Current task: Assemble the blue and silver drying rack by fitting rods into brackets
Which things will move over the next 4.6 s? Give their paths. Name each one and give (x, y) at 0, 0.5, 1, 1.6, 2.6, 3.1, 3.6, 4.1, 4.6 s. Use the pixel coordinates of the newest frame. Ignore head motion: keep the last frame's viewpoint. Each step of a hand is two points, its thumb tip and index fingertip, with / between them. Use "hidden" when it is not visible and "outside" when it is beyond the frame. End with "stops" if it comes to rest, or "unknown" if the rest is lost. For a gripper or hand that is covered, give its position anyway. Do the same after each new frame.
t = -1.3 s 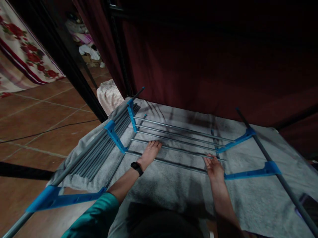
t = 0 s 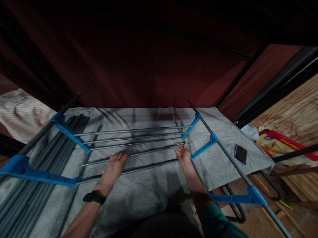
right hand: (186, 142)/(183, 145) (183, 142)/(181, 144) (182, 143)/(181, 144) (180, 144)/(180, 145) (180, 146)/(180, 146) stops

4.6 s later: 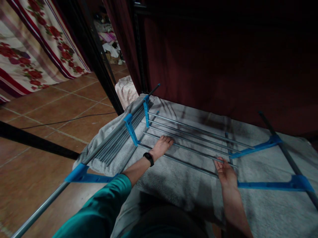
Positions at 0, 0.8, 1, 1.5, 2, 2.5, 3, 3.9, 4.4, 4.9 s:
silver metal rod: (186, 147) (183, 144) (184, 144) (184, 146) (187, 146) (184, 146) (190, 147) (197, 149) (196, 148) (193, 147)
left hand: (169, 144)/(172, 145) (167, 141)/(169, 141) (169, 142)/(170, 141) (168, 142)/(169, 141) (170, 144)/(170, 142) (169, 143)/(170, 143) (166, 141)/(167, 140) (158, 136)/(157, 130) (159, 133)/(156, 129) (159, 132)/(160, 131)
right hand: (222, 161)/(224, 161) (225, 159)/(226, 159) (226, 158)/(227, 159) (227, 159)/(228, 159) (227, 157)/(225, 157) (213, 154)/(213, 155) (221, 155)/(220, 157) (227, 162)/(225, 161) (225, 160)/(223, 159) (221, 158)/(220, 158)

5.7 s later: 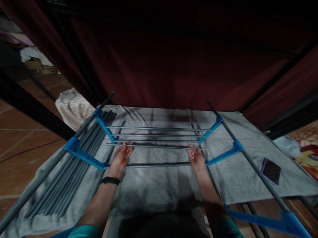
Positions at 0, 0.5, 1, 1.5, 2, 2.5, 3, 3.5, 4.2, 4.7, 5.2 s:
silver metal rod: (156, 146) (154, 146) (157, 147) (157, 146) (163, 142) (168, 142) (167, 143) (166, 145) (171, 147) (170, 149) (171, 150)
left hand: (126, 144)/(127, 145) (134, 146)/(133, 145) (137, 147)/(137, 146) (137, 146)/(134, 148) (129, 143)/(129, 144) (123, 144)/(127, 143) (126, 144)/(127, 145) (127, 143)/(127, 146) (142, 148)/(141, 152) (141, 153)/(143, 148) (143, 154)/(148, 151)
right hand: (197, 147)/(195, 147) (195, 147)/(194, 148) (190, 146)/(191, 148) (185, 147)/(188, 148) (189, 139)/(189, 139) (195, 137)/(194, 140) (189, 142)/(192, 146) (191, 143)/(190, 144) (189, 148)/(191, 149) stops

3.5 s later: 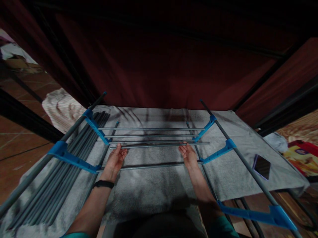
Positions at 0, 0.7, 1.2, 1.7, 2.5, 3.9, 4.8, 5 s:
silver metal rod: (161, 145) (166, 148) (166, 150) (167, 150) (166, 152) (157, 149) stops
left hand: (121, 145)/(121, 148) (136, 149)/(136, 154) (135, 154)/(138, 149) (138, 156)/(143, 153) (138, 156)/(142, 155) (136, 153)/(138, 150) stops
right hand: (187, 143)/(185, 143) (185, 147)/(186, 149) (184, 148)/(186, 149) (186, 148)/(186, 150) (184, 151)/(186, 149) (185, 146)/(187, 146) stops

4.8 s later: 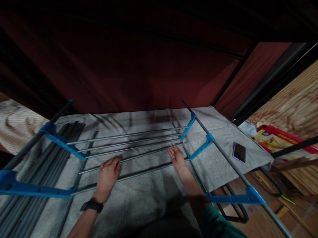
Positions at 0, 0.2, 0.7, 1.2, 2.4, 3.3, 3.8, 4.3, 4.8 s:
right hand: (173, 146)/(175, 147) (173, 145)/(175, 148) (173, 145)/(175, 148) (173, 144)/(175, 149) (175, 145)/(175, 146) (181, 145)/(181, 145) (179, 144)/(180, 145) (178, 144)/(179, 146) (176, 145)/(178, 146)

